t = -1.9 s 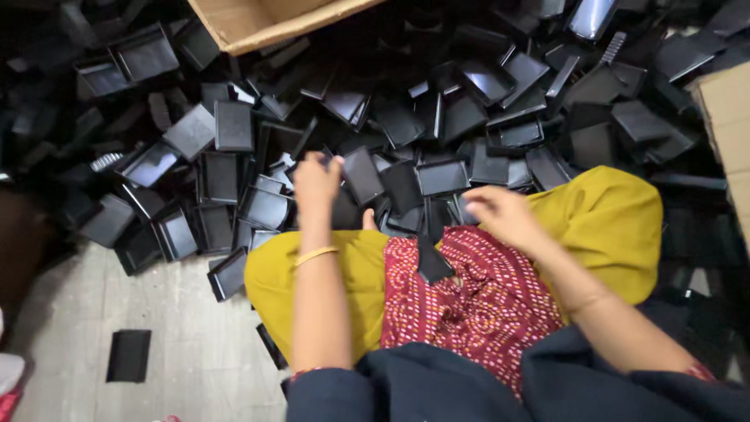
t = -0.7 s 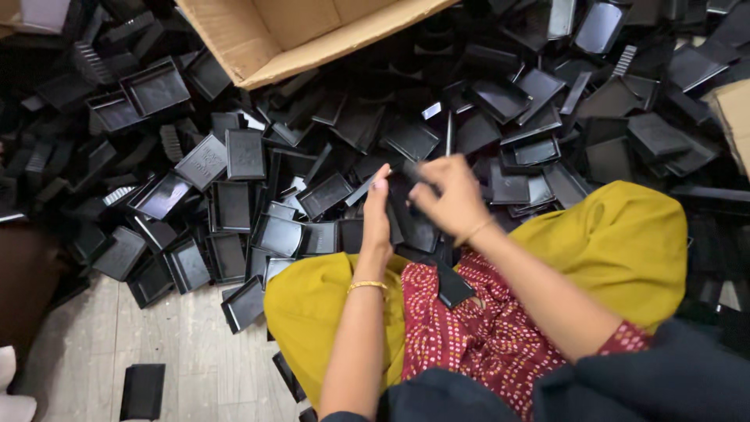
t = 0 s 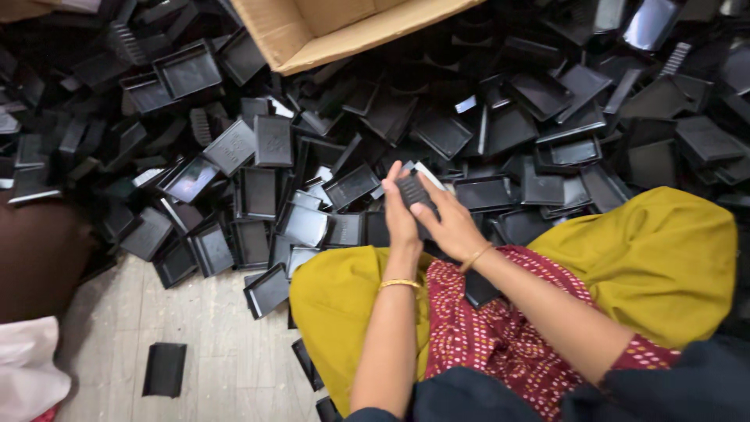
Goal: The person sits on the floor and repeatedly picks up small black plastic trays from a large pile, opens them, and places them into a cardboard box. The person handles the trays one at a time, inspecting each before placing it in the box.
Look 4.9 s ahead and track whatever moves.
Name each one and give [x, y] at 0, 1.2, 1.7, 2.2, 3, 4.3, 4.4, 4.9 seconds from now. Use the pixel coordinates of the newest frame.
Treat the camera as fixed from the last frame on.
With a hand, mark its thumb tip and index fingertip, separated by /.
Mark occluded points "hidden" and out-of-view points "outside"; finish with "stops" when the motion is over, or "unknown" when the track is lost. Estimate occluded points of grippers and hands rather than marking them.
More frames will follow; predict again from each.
black plastic tray: [407, 197] [421, 222] [415, 36] outside stops
black ribbed plastic tray: [416, 193] [427, 217] [417, 25] hidden hidden hidden hidden hidden
black plastic tray: hidden hidden hidden [306, 161] [397, 206] [408, 96] outside outside
black ribbed plastic tray: hidden hidden hidden [437, 167] [417, 198] [416, 95] outside hidden
left hand: [386, 181]/[402, 163] [380, 176]/[406, 189] [323, 138]/[308, 134] [336, 180]/[323, 149] [370, 193]/[387, 171] [359, 149]/[374, 144] [400, 118]/[391, 114] [333, 197]/[334, 177]
right hand: [419, 203]/[425, 170] [430, 205]/[415, 211] [449, 38]/[438, 50] [452, 192]/[452, 165] [420, 221]/[430, 182] [434, 116]/[439, 87] [512, 10]/outside [467, 169]/[485, 114]

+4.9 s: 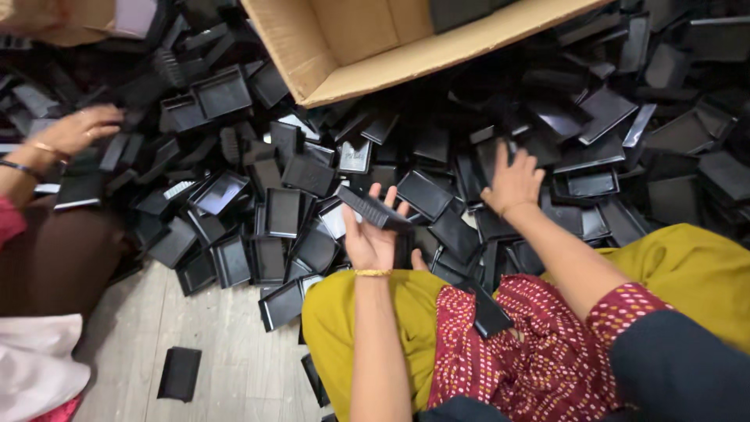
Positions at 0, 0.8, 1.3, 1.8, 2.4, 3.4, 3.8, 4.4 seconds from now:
black ribbed plastic tray: [373, 209] [400, 228] outside [401, 14] stops
black plastic tray: hidden hidden hidden [396, 194] [409, 220] outside [522, 9] [522, 9]
black ribbed plastic tray: hidden hidden hidden [459, 188] [426, 213] outside [522, 9] [522, 9]
left hand: [350, 214]/[352, 195] [350, 205]/[378, 213] [305, 167]/[278, 158] [364, 199]/[359, 177] [386, 200]/[405, 182] [342, 147]/[336, 138] [352, 106]/[346, 84] [389, 195]/[393, 156]
right hand: [485, 192]/[505, 139] [426, 250]/[431, 230] [476, 72]/[469, 58] [474, 190]/[485, 167] [422, 238]/[439, 204] [496, 26]/outside [549, 52]/[554, 32] [491, 217]/[486, 178]

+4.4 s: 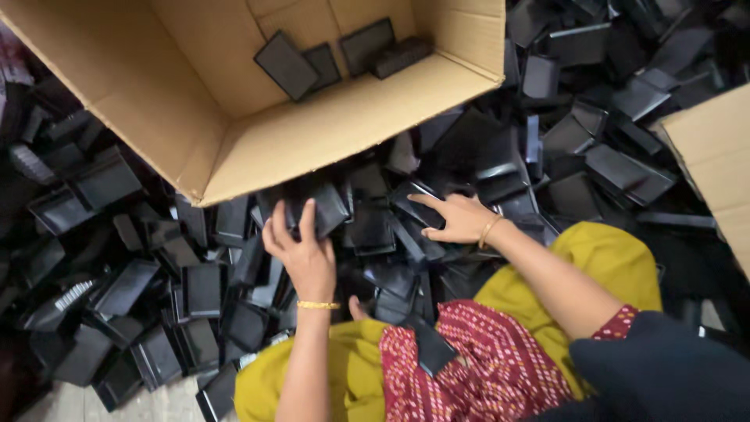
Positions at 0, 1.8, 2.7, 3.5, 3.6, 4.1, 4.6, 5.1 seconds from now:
open cardboard box: [275, 76] [373, 96] [312, 154] stops
black plastic tray: hidden hidden [348, 285] [341, 285] [354, 286] [345, 103] hidden hidden
black ribbed plastic tray: hidden hidden [359, 247] [343, 285] [357, 282] [349, 102] hidden hidden
black ribbed plastic tray: hidden hidden hidden hidden hidden hidden [279, 252] [342, 286]
black plastic tray: hidden hidden hidden hidden hidden hidden [391, 231] [362, 272]
left hand: [319, 240]/[312, 202] [215, 146]/[206, 139] [302, 266]/[321, 246] [301, 270]/[327, 244] [308, 261]/[327, 253] [261, 239]/[244, 241] [305, 273]/[275, 248] [303, 274]/[326, 253]
right hand: [428, 235]/[416, 197] [525, 71]/[537, 44] [374, 262]/[370, 241] [359, 303]/[347, 268] [368, 290]/[353, 273] [378, 148]/[390, 159] [389, 246]/[377, 200] [362, 312]/[369, 268]

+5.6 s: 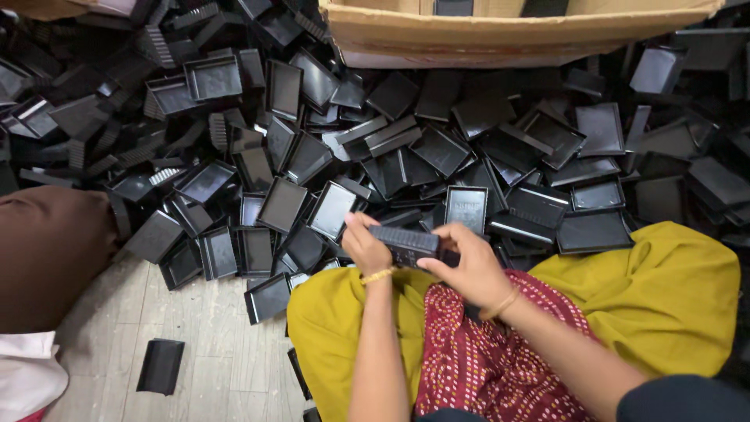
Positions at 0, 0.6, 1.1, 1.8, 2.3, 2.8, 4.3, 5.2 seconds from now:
black ribbed plastic tray: [404, 244] [547, 3] [547, 3] hidden hidden hidden hidden hidden
black plastic tray: [407, 247] [547, 3] [547, 3] hidden hidden hidden hidden hidden
black ribbed plastic tray: hidden hidden [408, 232] [418, 236] [420, 243] [419, 252] [427, 246] hidden
left hand: [349, 214]/[379, 227] [372, 172]/[354, 156] [386, 221]/[384, 218] [379, 203]/[413, 201] [372, 207]/[399, 217] [373, 209]/[402, 224] [391, 206]/[414, 211] [417, 194]/[404, 175]
right hand: [425, 260]/[431, 241] [436, 156]/[423, 148] [438, 242]/[432, 233] [426, 254]/[424, 217] [421, 274]/[425, 238] [429, 280]/[421, 247] [432, 253]/[423, 235] [484, 179]/[494, 182]

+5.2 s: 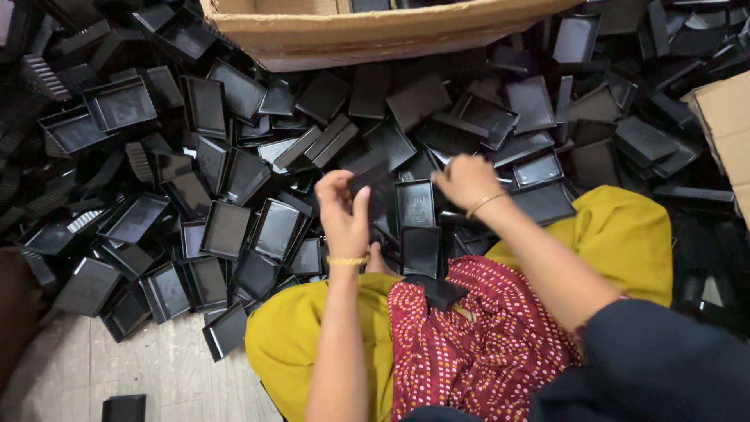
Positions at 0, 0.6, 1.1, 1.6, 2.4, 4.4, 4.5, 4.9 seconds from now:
black ribbed plastic tray: [369, 182] [383, 218] [377, 238] hidden hidden hidden hidden hidden
black plastic tray: hidden hidden hidden [394, 203] [364, 210] hidden hidden hidden
black plastic tray: hidden hidden hidden hidden hidden [399, 154] [393, 163] [369, 220]
left hand: [367, 194]/[352, 176] [347, 209]/[365, 186] [321, 209]/[353, 220] [386, 206]/[371, 192] [339, 194]/[352, 181] [400, 174]/[396, 154] [385, 177]/[378, 152] [326, 200]/[352, 182]
right hand: [434, 168]/[444, 169] [384, 253]/[400, 209] [395, 263]/[405, 237] [464, 48]/[461, 50] [392, 239]/[392, 198] unknown

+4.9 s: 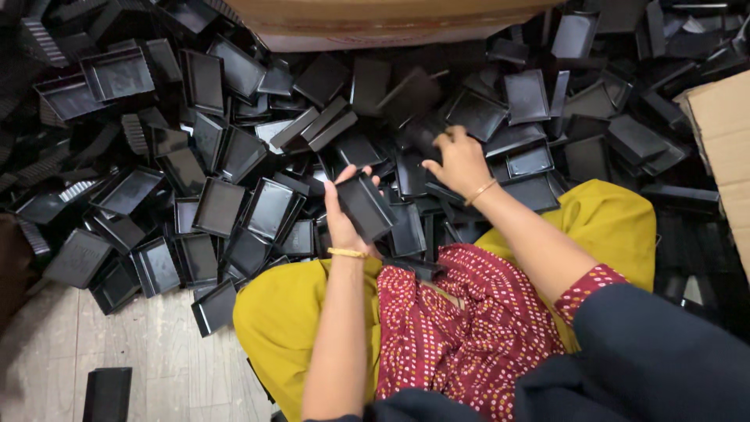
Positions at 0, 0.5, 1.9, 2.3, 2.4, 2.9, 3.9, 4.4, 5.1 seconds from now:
black plastic tray: [364, 207] [387, 217] [395, 224] hidden hidden hidden hidden hidden hidden
black ribbed plastic tray: [424, 138] [464, 159] [398, 216] hidden hidden hidden hidden hidden hidden
black plastic tray: hidden [428, 145] [428, 145] [426, 150] [438, 160] [386, 217] [396, 202] [384, 224] hidden
black ribbed plastic tray: hidden hidden [482, 150] [482, 150] [482, 150] [430, 167] [401, 198] [387, 217] hidden
black plastic tray: hidden hidden hidden hidden hidden hidden [440, 174] [440, 174] [393, 224]
left hand: [323, 185]/[349, 169] [347, 187]/[376, 178] [341, 186]/[371, 193] [437, 182]/[433, 179] [432, 181]/[431, 170] [341, 190]/[374, 171] [350, 187]/[380, 166] [327, 187]/[362, 204] [379, 210]/[366, 185]
right hand: [429, 164]/[440, 142] [469, 171]/[482, 145] [413, 236]/[419, 210] [512, 22]/[507, 53] [468, 118]/[488, 130] [436, 192]/[461, 179] [408, 242]/[421, 195] [407, 242]/[418, 223] [417, 166]/[429, 128]

